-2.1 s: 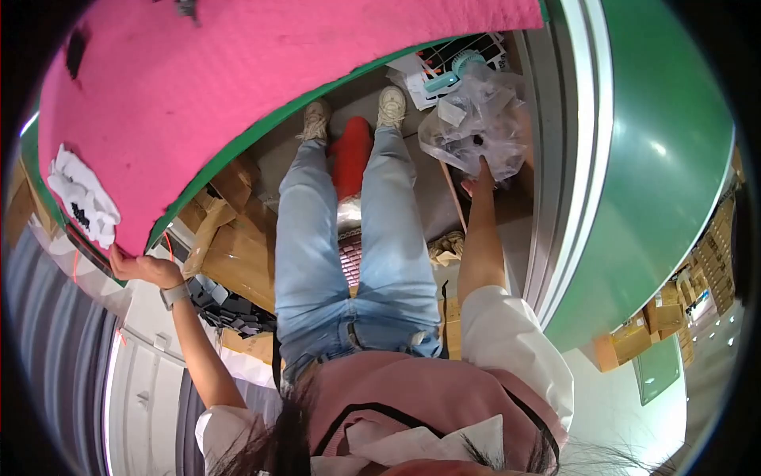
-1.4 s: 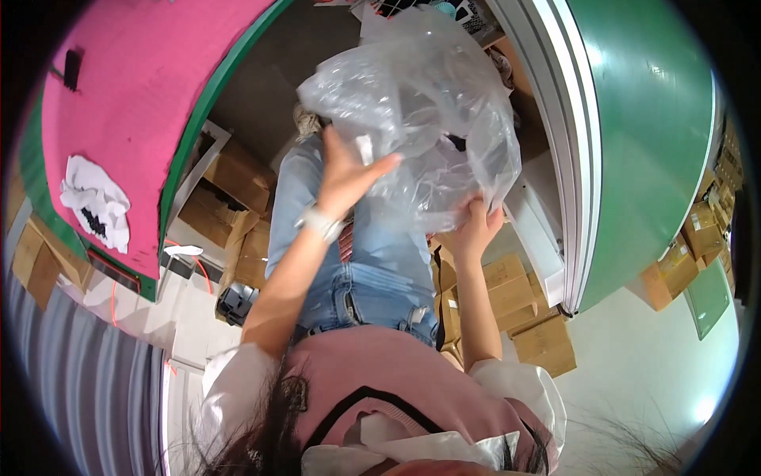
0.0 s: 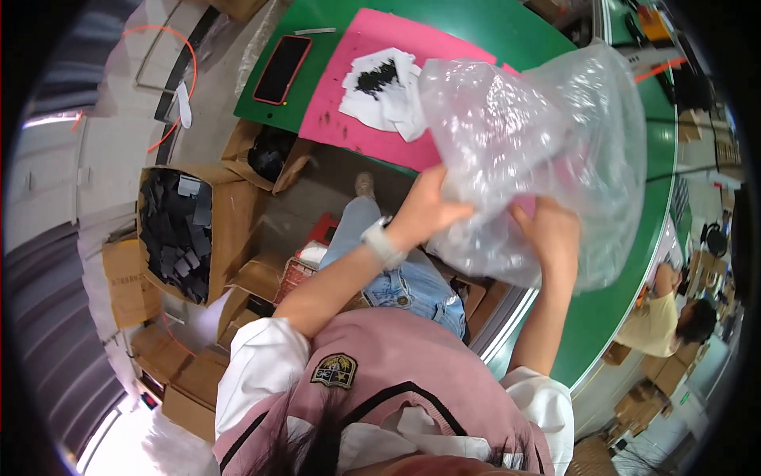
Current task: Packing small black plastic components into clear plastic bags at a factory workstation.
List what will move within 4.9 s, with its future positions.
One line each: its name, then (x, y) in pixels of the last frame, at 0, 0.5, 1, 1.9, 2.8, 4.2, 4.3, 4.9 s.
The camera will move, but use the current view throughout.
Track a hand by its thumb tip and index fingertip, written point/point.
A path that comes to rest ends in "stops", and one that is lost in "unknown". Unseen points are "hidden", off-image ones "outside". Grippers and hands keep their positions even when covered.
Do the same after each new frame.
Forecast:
clear plastic bag: (535, 167) (517, 120) (524, 118) (524, 118) (524, 118) (512, 105) stops
white cloth: (385, 93) (379, 88) (394, 107) (386, 98) (387, 80) (520, 174) (519, 178) (535, 168)
left hand: (472, 209)/(467, 169) (460, 169)/(463, 150) (364, 108)/(344, 90) (357, 88)/(360, 84) (347, 115)/(351, 109) (474, 138)/(477, 126) stops
right hand: (520, 216)/(534, 201) (368, 90)/(367, 66) (409, 83)/(404, 62) (383, 93)/(374, 67) (385, 59)/(377, 43) (533, 165)/(536, 156) (534, 174)/(541, 168) (574, 160)/(578, 148)

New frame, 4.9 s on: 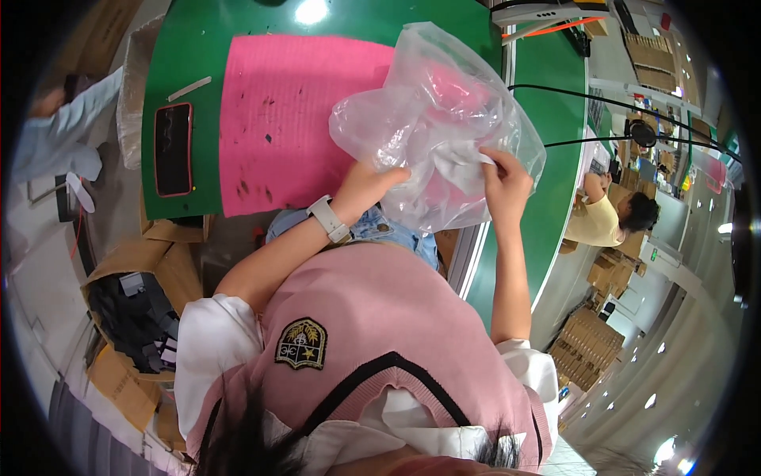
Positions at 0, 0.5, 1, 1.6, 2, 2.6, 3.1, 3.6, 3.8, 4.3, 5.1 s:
clear plastic bag: (438, 129) (432, 127) (424, 127) (426, 124) (428, 122) (425, 119) (425, 119) (425, 119) (425, 119) (425, 119) (434, 129)
white cloth: (460, 164) (478, 153) (515, 156) (555, 160) (555, 163) (514, 163) (487, 160) (491, 164) (495, 162) (504, 181) hidden
left hand: (406, 173)/(400, 149) (403, 169)/(396, 144) (390, 192)/(382, 176) (462, 164)/(469, 152) (469, 161)/(481, 149) (477, 145)/(485, 143) (461, 186)/(471, 184) (491, 191)/(479, 187) (486, 182)/(477, 187) (485, 197)/(496, 161) (450, 176)/(449, 182)
right hand: (502, 163)/(504, 150) (539, 163)/(540, 150) (562, 173)/(564, 160) (622, 193)/(632, 182) (628, 179)/(639, 165) (560, 163)/(539, 141) (532, 155)/(512, 157) (536, 171)/(515, 162) (533, 167)/(515, 158) (532, 176)/(531, 163) unknown

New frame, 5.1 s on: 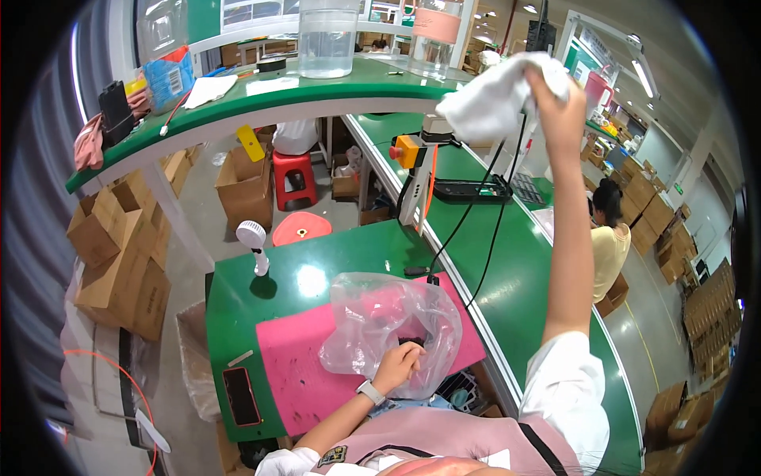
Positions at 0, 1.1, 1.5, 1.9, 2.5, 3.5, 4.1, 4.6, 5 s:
white cloth: (499, 98) (417, 309) (432, 310) (445, 305) (475, 281) hidden hidden hidden hidden
left hand: (417, 351)/(423, 355) (405, 270)/(413, 294) (402, 270)/(412, 286) (423, 300)/(423, 294) (420, 320)/(425, 321) (276, 396)/(272, 392) (289, 377)/(287, 377) (288, 386)/(290, 385) (289, 392)/(295, 394)
right hand: (526, 77)/(531, 71) (430, 279)/(406, 279) (446, 276)/(428, 273) (453, 267)/(437, 269) (497, 241)/(484, 241) (453, 142)/(453, 135) (300, 358)/(296, 353) (280, 356)/(281, 354) (287, 351)/(287, 348)

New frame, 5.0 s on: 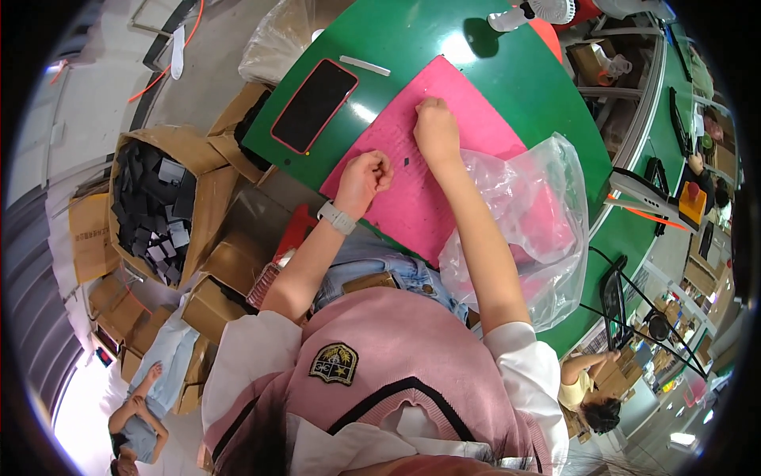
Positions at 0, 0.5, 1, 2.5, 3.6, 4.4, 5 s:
clear plastic bag: (523, 232) (523, 232) (523, 232) (523, 232) (523, 232) (523, 232) (541, 248)
left hand: (377, 156)/(381, 167) (378, 156)/(385, 172) (385, 162)/(389, 177) (366, 153)/(378, 167) (360, 137)/(371, 147) (391, 174)/(404, 184) (516, 302)/(526, 285)
right hand: (424, 113)/(428, 111) (428, 110)/(427, 106) (368, 16)/(373, 13) (381, 151)/(383, 147) (475, 199)/(482, 195) (450, 190)/(461, 192) (538, 336)/(552, 339)

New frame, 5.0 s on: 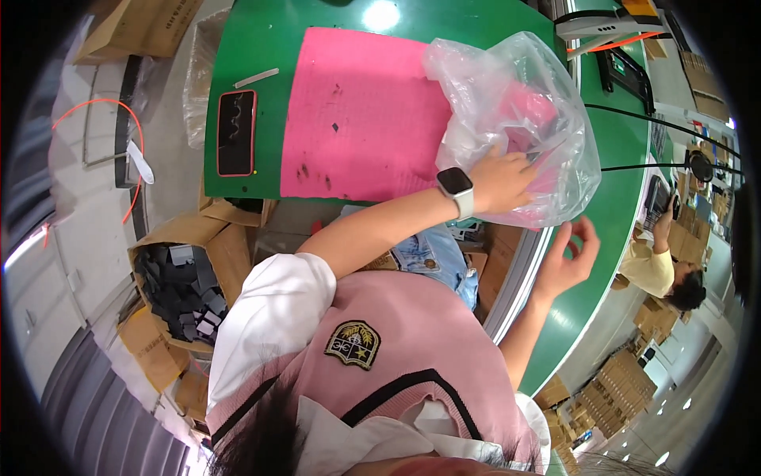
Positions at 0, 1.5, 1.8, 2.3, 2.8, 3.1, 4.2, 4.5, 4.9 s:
clear plastic bag: (517, 129) (451, 193) (411, 224) (286, 307) (239, 344) (242, 339) (289, 337) (296, 341) (295, 352)
pile of small black components: hidden (450, 217) (387, 263) (321, 310) (250, 333) (249, 338) hidden hidden hidden
small flat black ribbed piece: hidden hidden (486, 101) (486, 101) (501, 85) (360, 118) hidden hidden hidden
left hand: (524, 198)/(525, 175) (376, 233)/(347, 196) (363, 290)/(320, 275) (282, 354)/(261, 359) (246, 369)/(239, 371) (251, 364)/(248, 371) (309, 348)/(315, 351) (312, 349)/(320, 351) (304, 361)/(312, 363)
right hand: (564, 220)/(582, 215) (544, 259)/(583, 254) (411, 281)/(400, 257) (364, 347)/(354, 338) (498, 87)/(511, 86) (352, 123)/(361, 114) (234, 231)/(234, 228) (238, 259)/(238, 254) (212, 344)/(213, 343)

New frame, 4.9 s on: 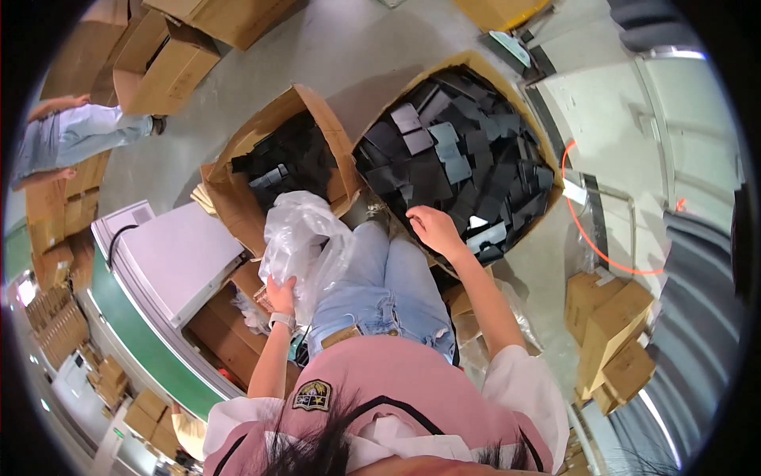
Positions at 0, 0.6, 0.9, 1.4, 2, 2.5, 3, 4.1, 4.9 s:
clear plastic bag: (304, 248) (328, 197) (339, 159) (340, 200) (415, 213) (459, 276) (445, 265) (448, 237) (471, 245)
large cardboard box of black plastic panels: (458, 164) (458, 164) (458, 164) (458, 164) (458, 164) (458, 164) (458, 164) (487, 109) (466, 121)
left hand: (295, 279)/(282, 269) (309, 225)/(298, 216) (320, 179)/(311, 168) (316, 208)/(300, 197) (400, 220)/(380, 216) (471, 301)/(465, 307) (462, 288)/(453, 297) (458, 263)/(434, 266) (450, 226)/(449, 231)
right hand: (415, 220)/(413, 215) (486, 287)/(488, 285) (430, 313)/(430, 314) (503, 240)/(502, 236) (542, 191)/(543, 182) (532, 3)/outside (585, 63)/(583, 39) (556, 168)/(557, 162) (563, 176)/(561, 170)

